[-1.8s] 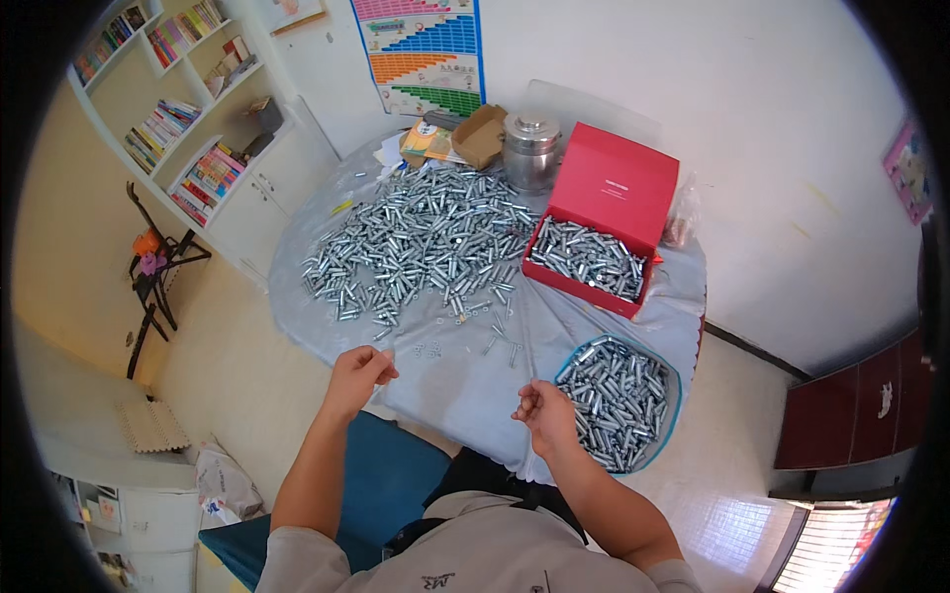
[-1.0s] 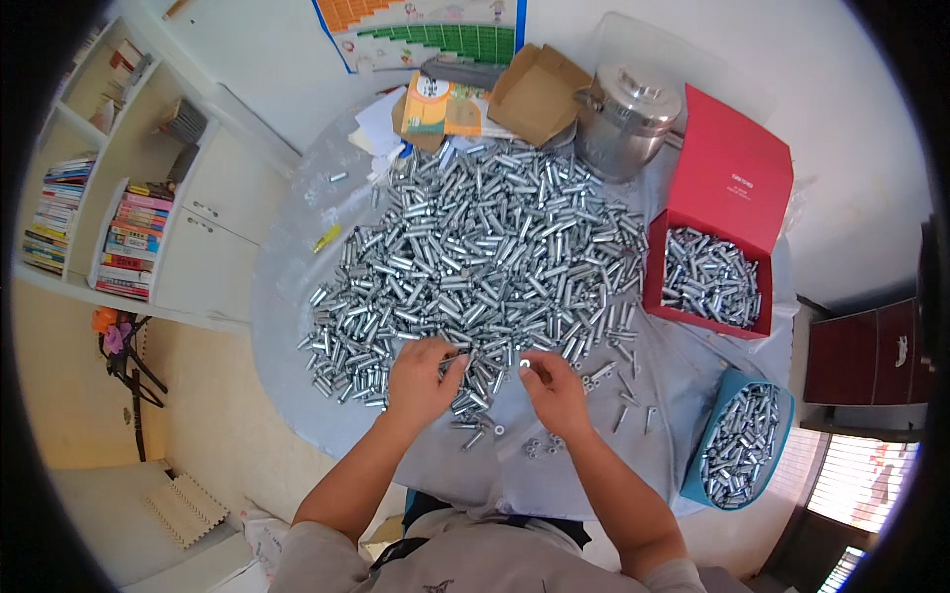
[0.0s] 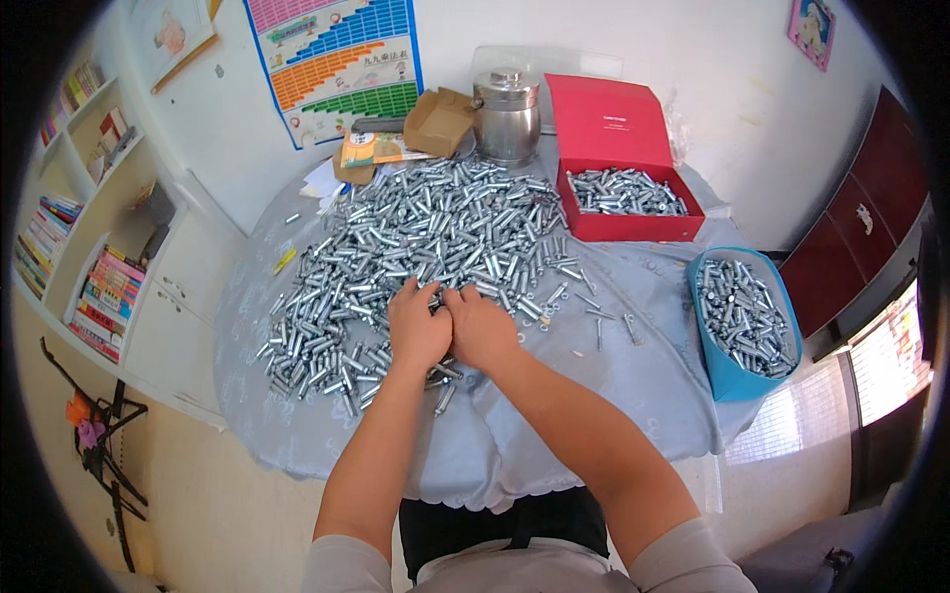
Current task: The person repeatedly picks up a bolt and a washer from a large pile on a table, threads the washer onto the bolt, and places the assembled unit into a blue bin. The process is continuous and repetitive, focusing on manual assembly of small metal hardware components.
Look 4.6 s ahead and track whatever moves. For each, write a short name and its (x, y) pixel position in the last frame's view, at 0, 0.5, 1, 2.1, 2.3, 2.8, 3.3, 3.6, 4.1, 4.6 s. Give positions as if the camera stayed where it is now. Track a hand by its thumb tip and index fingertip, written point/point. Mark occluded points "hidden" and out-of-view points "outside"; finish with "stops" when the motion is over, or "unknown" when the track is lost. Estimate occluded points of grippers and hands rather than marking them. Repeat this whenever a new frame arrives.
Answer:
left hand: (440, 308)/(434, 285) (431, 308)/(427, 289) (426, 305)/(424, 293) (518, 306)/(519, 308) (515, 311)/(513, 298) (495, 310)/(495, 298) (512, 323)/(515, 310) (515, 326)/(508, 296) (514, 322)/(515, 312) (506, 313)/(509, 324)
right hand: (456, 327)/(453, 303) (449, 324)/(447, 303) (447, 324)/(448, 310) (540, 296)/(522, 278) (533, 295)/(523, 272) (532, 315)/(528, 295) (526, 308)/(522, 307) (523, 313)/(522, 315) (537, 302)/(536, 325) (535, 308)/(533, 314)

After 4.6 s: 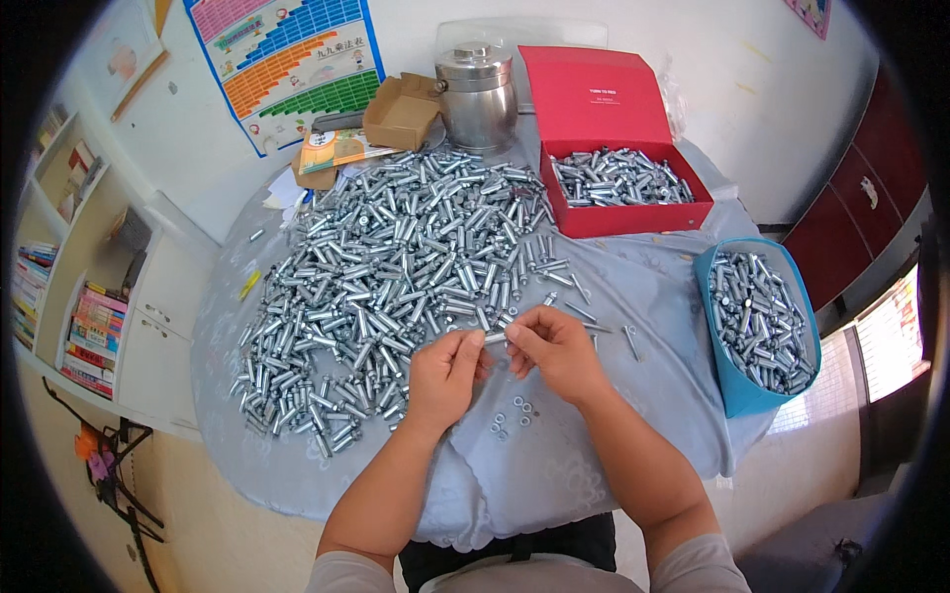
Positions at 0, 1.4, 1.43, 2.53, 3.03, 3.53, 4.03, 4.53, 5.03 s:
silver sleeve bolt: (496, 338) (497, 336) (497, 337) (492, 327) (553, 300) (626, 279) (640, 296) stops
silver sleeve bolt: hidden hidden hidden hidden hidden (541, 326) (535, 324) (500, 329) (496, 330)
left hand: (479, 337)/(486, 346) (479, 335)/(486, 330) (479, 335)/(485, 329) (464, 333)/(472, 325) (478, 337)/(478, 321) (455, 324)/(456, 315) (460, 326)/(461, 318) (488, 341)/(487, 323) (482, 343)/(487, 325)
right hand: (514, 329)/(512, 335) (513, 336)/(508, 344) (514, 332)/(508, 339) (522, 320)/(516, 328) (556, 292)/(553, 302) (628, 269)/(628, 266) (546, 325)/(535, 308) (521, 315)/(526, 329) (513, 312)/(523, 342)

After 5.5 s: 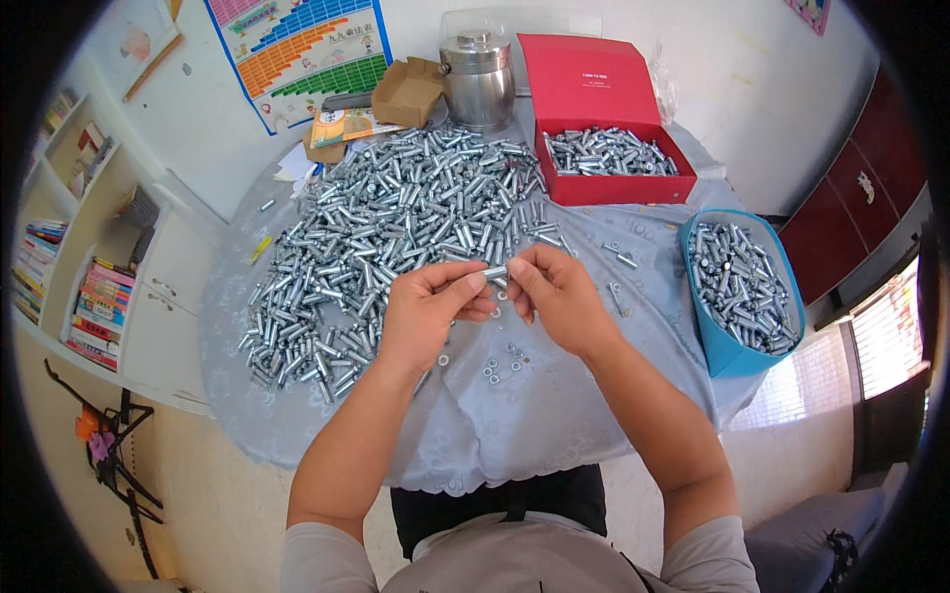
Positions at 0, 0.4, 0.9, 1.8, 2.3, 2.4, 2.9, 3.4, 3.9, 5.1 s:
left hand: (477, 275)/(482, 267) (473, 263)/(484, 283) (477, 267)/(484, 273) (487, 276)/(495, 278) (482, 277)/(490, 282) (481, 276)/(489, 282) (478, 274)/(487, 283) (494, 283)/(501, 286) (479, 284)/(485, 278) (478, 298)/(480, 276)
right hand: (513, 263)/(513, 280) (515, 275)/(512, 271) (514, 276)/(510, 275) (520, 280)/(519, 291) (522, 279)/(515, 282) (522, 277)/(515, 278) (520, 284)/(513, 277) (515, 281)/(511, 285) (530, 266)/(529, 283) (573, 229)/(580, 223)

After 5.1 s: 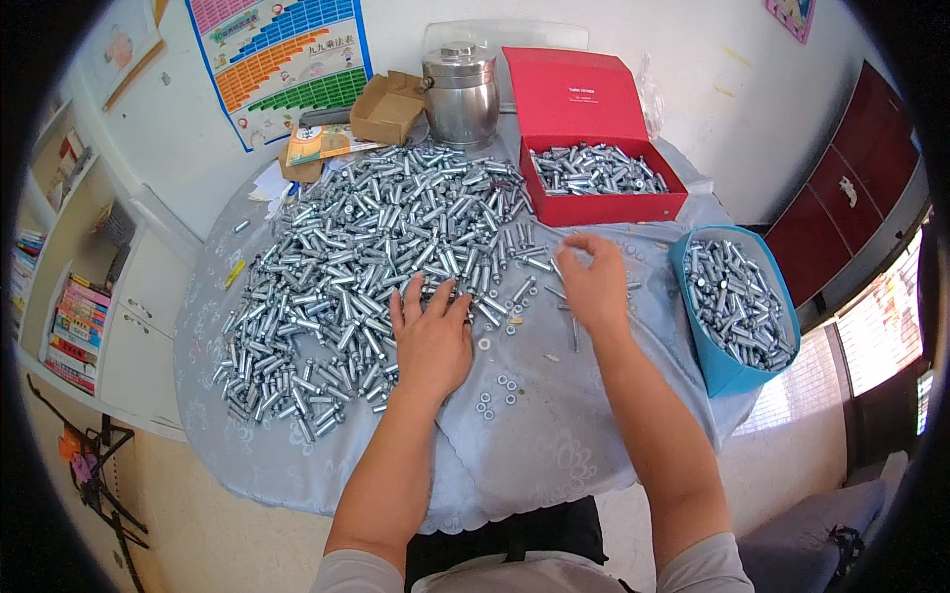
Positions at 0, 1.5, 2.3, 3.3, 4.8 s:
silver sleeve bolt: hidden (487, 310) (490, 310) (488, 309) (516, 295)
left hand: (465, 328)/(467, 305) (467, 309)/(474, 313) (465, 310)/(472, 312) (465, 307)/(472, 311) (469, 314)/(471, 302)
right hand: (565, 253)/(572, 246) (505, 310)/(499, 310) (505, 310)/(501, 305) (505, 308)/(499, 304) (535, 286)/(533, 295)

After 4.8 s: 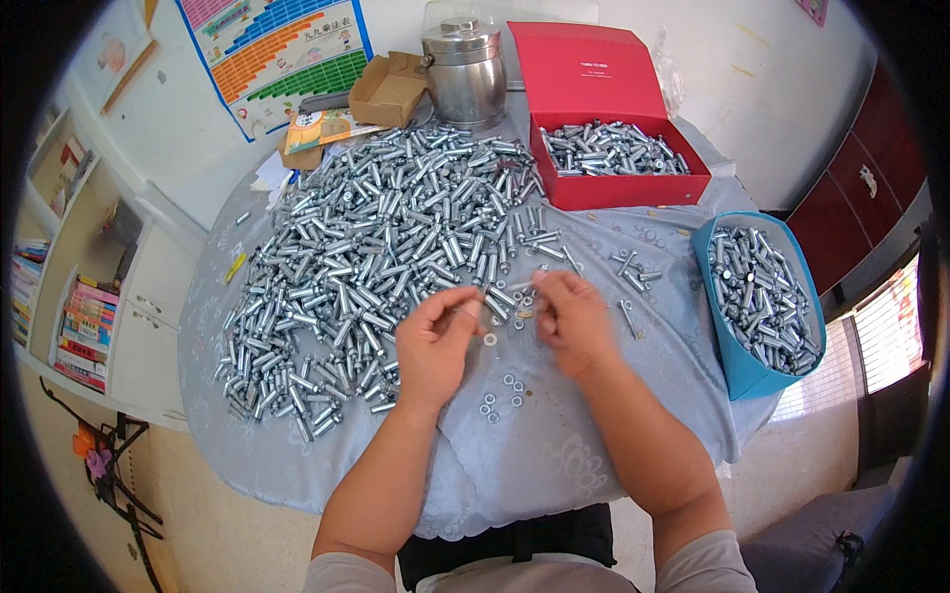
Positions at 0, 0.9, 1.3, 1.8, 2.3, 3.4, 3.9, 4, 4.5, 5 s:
silver sleeve bolt: (522, 286) (622, 263) stops
silver sleeve bolt: hidden hidden (482, 301) (490, 302) (492, 303) (485, 308) (491, 304) (487, 301) (489, 305) (501, 306)
left hand: (471, 307)/(473, 293) (482, 326)/(485, 311) (472, 306)/(475, 291) (469, 301)/(482, 303) (471, 302)/(484, 304) (466, 300)/(475, 307) (468, 298)/(476, 298) (468, 299)/(477, 298) (467, 300)/(473, 306) (478, 310)/(485, 298)
right hand: (544, 276)/(542, 285) (604, 253)/(609, 238) (512, 293)/(507, 315) (509, 305)/(506, 301) (513, 302)/(507, 297) (510, 308)/(507, 298) (513, 301)/(509, 299) (514, 301)/(511, 298) (514, 301)/(510, 294) (521, 290)/(517, 304)

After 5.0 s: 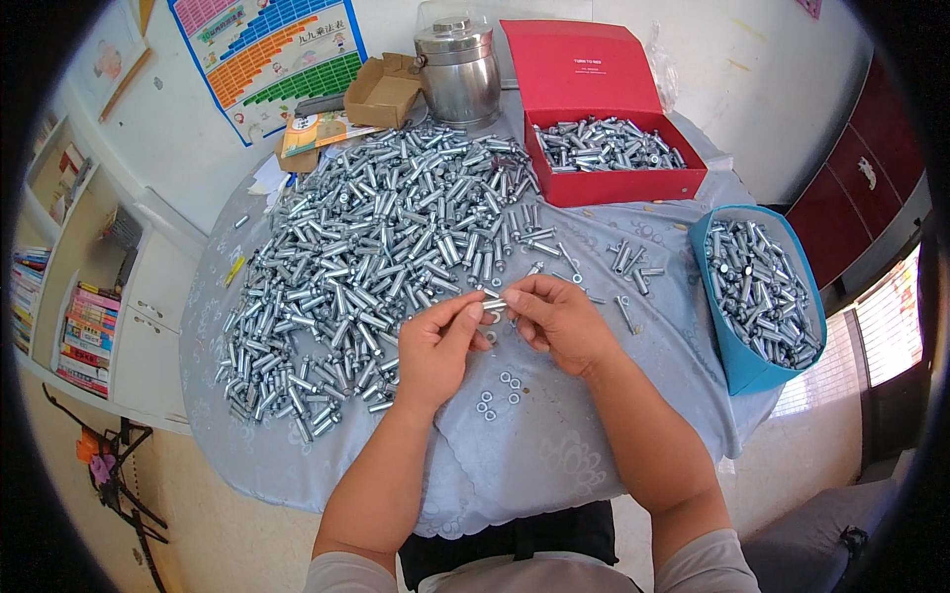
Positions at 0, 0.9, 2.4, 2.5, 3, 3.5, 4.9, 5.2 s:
silver sleeve bolt: (494, 304) (642, 248) stops
left hand: (473, 309)/(480, 297) (481, 318)/(486, 281) (484, 317)/(488, 301) (481, 313)/(487, 304) (470, 302)/(481, 304) (473, 302)/(482, 307) (465, 295)/(475, 326) (466, 300)/(470, 307)
right hand: (515, 288)/(511, 302) (630, 244)/(637, 236) (516, 282)/(520, 315) (516, 282)/(517, 310) (511, 293)/(504, 298) (511, 296)/(504, 295) (513, 292)/(507, 292) (526, 280)/(519, 292)

